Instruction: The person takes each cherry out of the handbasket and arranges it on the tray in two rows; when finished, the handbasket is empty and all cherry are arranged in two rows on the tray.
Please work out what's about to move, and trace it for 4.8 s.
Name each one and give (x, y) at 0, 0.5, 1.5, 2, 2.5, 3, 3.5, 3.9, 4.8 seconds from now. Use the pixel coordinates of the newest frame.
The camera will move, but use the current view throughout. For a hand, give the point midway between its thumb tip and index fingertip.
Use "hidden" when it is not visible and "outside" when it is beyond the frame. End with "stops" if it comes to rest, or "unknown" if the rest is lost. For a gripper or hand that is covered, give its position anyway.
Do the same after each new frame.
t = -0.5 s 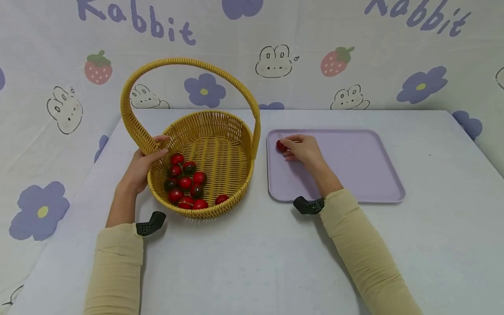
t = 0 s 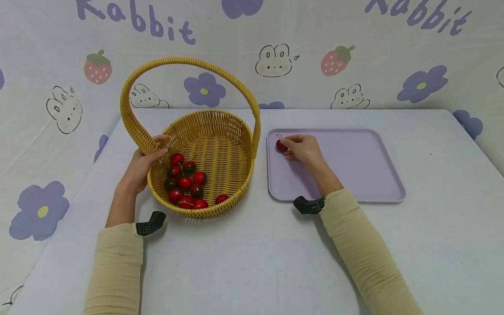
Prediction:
dark red cherry: (221, 199) (221, 199) (221, 199) (221, 199) (221, 199) (218, 200) (207, 187) (207, 167) (256, 141)
right hand: (284, 143) (296, 126) (298, 105) (227, 156) (211, 184) (217, 197) (209, 184) (210, 167) (254, 142)

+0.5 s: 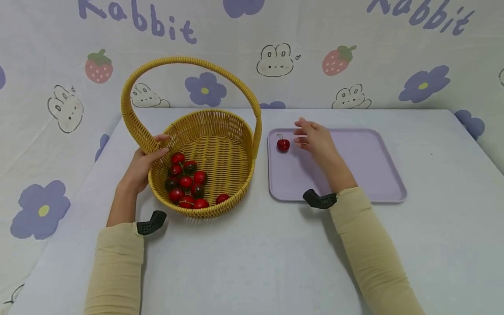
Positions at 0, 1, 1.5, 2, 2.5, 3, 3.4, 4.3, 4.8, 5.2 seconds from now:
dark red cherry: (223, 199) (223, 199) (223, 199) (223, 199) (218, 199) (208, 186) (207, 166) (257, 141) (285, 121) (295, 117)
right hand: (297, 125) (299, 105) (228, 156) (212, 184) (217, 197) (210, 184) (211, 167) (256, 142) (287, 121) (296, 116)

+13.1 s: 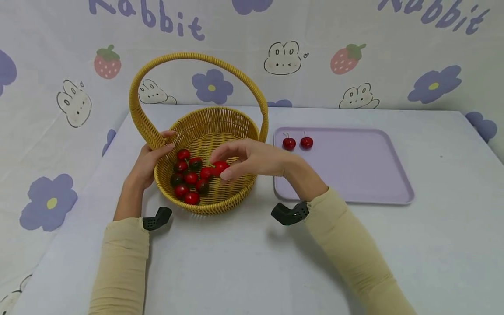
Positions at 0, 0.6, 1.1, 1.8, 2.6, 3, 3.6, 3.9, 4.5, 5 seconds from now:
bright red cherry: (221, 169) (255, 147) (287, 127) (318, 123) (325, 141) stops
right hand: (224, 169) (256, 148) (287, 126) (316, 123) (321, 140) (319, 141) (321, 139) (321, 139) (323, 138) (326, 137)

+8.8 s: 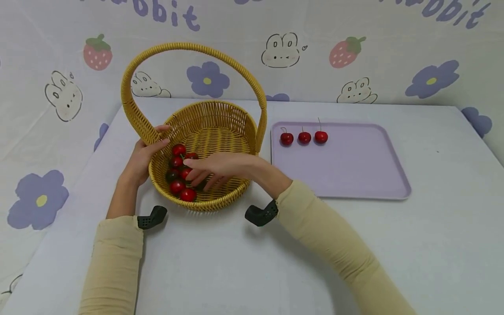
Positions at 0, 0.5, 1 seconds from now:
right hand: (198, 171) (187, 180) (192, 189)

